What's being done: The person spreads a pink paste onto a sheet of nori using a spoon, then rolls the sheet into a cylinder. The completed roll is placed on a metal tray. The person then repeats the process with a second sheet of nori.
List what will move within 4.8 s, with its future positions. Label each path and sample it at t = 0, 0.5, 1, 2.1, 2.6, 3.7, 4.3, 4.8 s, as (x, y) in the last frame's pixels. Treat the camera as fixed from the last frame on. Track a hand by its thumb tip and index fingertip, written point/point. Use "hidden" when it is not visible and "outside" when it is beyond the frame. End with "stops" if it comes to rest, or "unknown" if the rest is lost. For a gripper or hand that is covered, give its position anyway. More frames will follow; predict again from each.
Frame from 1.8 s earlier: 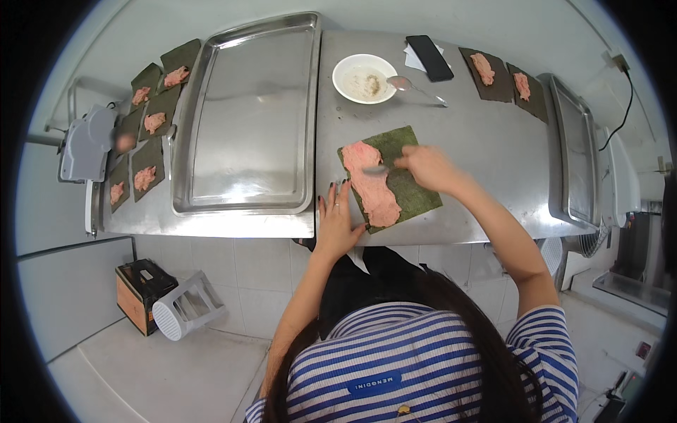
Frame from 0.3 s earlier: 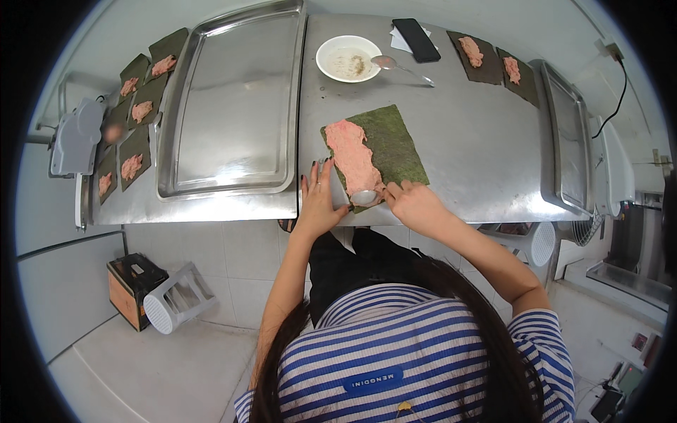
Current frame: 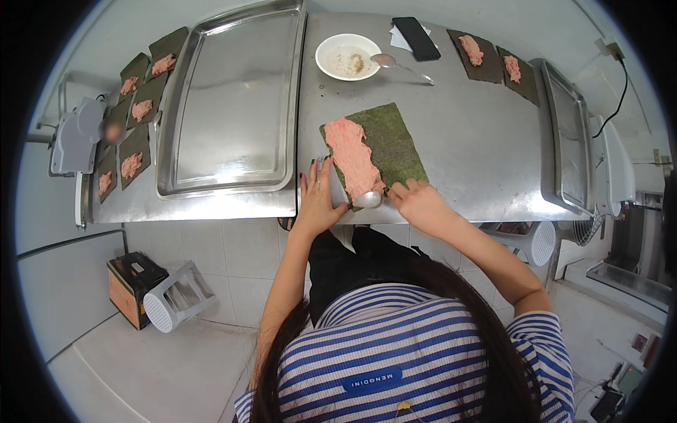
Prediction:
metal spoon: (371, 199) (387, 196) (369, 153) (369, 189) (347, 150) (357, 142) (363, 109) (367, 157)
right hand: (404, 206)/(399, 195) (416, 195)/(409, 186) (401, 164)/(391, 155) (403, 183)/(387, 181) (377, 146)/(367, 141) (389, 138)/(377, 138) (395, 113)/(385, 110) (400, 161)/(387, 156)

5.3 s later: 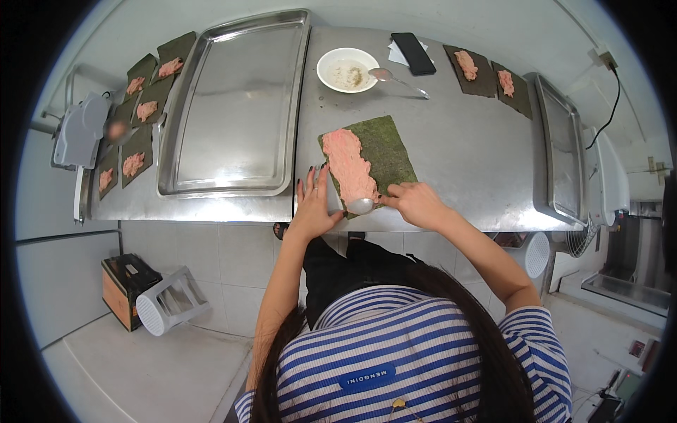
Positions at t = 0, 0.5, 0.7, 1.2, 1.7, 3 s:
metal spoon: (364, 205) (387, 193) (380, 201) (369, 206) (382, 190) (348, 126)
right hand: (399, 206)/(386, 200) (416, 194)/(407, 187) (411, 198)/(401, 193) (398, 210)/(389, 202) (416, 191)/(402, 185) (381, 128)/(368, 124)

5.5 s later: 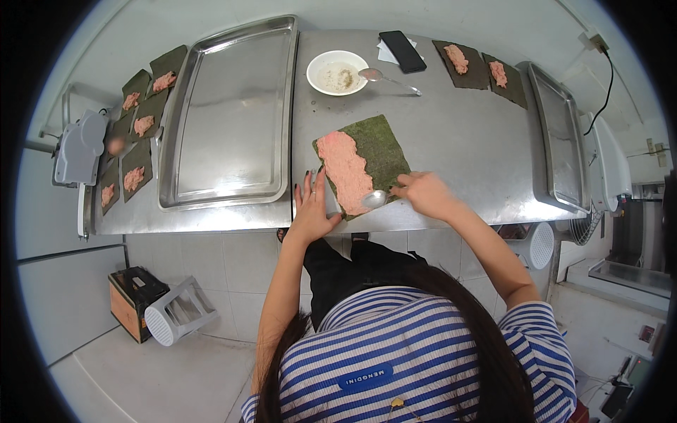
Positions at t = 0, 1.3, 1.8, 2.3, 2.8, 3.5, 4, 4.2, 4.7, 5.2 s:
metal spoon: (378, 198) (348, 138) (352, 128) (364, 150) (386, 204) (374, 202) (368, 146) (361, 144) (347, 139) (352, 151)
right hand: (409, 195)/(395, 191) (374, 133)/(366, 133) (381, 129)/(372, 127) (391, 156)/(384, 154) (415, 202)/(409, 201) (413, 205)/(400, 199) (394, 167)/(387, 160) (384, 160)/(379, 152) (366, 160)/(364, 149) (379, 173)/(372, 159)

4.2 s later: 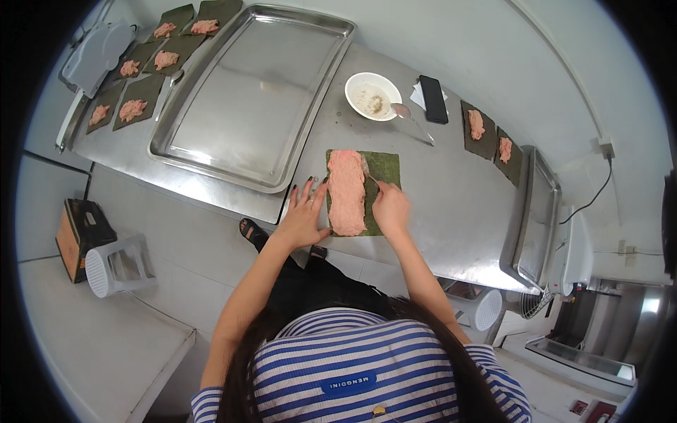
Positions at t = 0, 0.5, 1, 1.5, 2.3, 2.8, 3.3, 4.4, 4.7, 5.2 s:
metal spoon: (366, 169) (356, 159) (357, 172) (349, 192) (397, 163) (361, 207) (355, 224) (359, 170) (356, 175) (345, 161)
right hand: (383, 191)/(379, 182) (366, 185)/(368, 174) (374, 201)/(372, 186) (371, 222)/(367, 206) (397, 187)/(391, 183) (374, 239)/(375, 223) (374, 257)/(373, 238) (390, 194)/(378, 182) (384, 189)/(374, 183) (374, 176)/(362, 167)

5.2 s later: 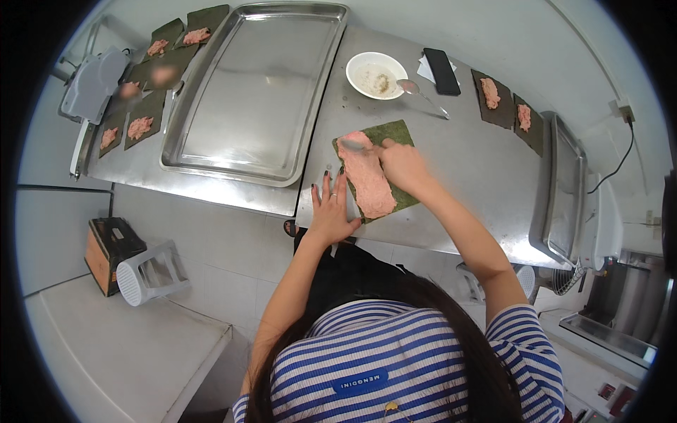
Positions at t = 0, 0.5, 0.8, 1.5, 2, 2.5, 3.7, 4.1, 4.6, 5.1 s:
metal spoon: (357, 146) (339, 154) (355, 148) (380, 203) (382, 182) (381, 195) (387, 211) (395, 181) (394, 191) (378, 152)
right hand: (388, 158)/(375, 150) (373, 162)/(363, 153) (386, 156)/(375, 148) (409, 202)/(401, 197) (414, 191)/(408, 183) (413, 192)/(399, 187) (418, 221)/(406, 215) (429, 191)/(417, 183) (425, 209)/(414, 201) (408, 169)/(398, 164)

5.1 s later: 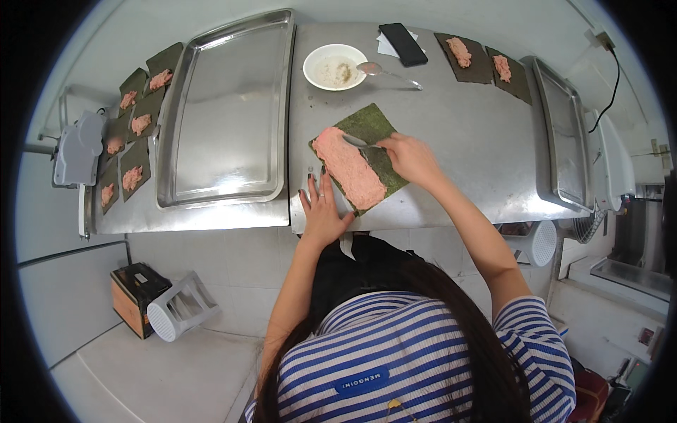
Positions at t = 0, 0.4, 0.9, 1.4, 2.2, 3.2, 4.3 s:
metal spoon: (358, 142) (341, 132) (338, 123) (320, 146) (336, 123) (348, 117) (335, 135)
right hand: (391, 152)/(381, 148) (373, 133)/(363, 129) (370, 129)/(363, 126) (350, 144)/(344, 142) (364, 112)/(359, 111) (377, 107)/(371, 107) (368, 130)/(358, 131)

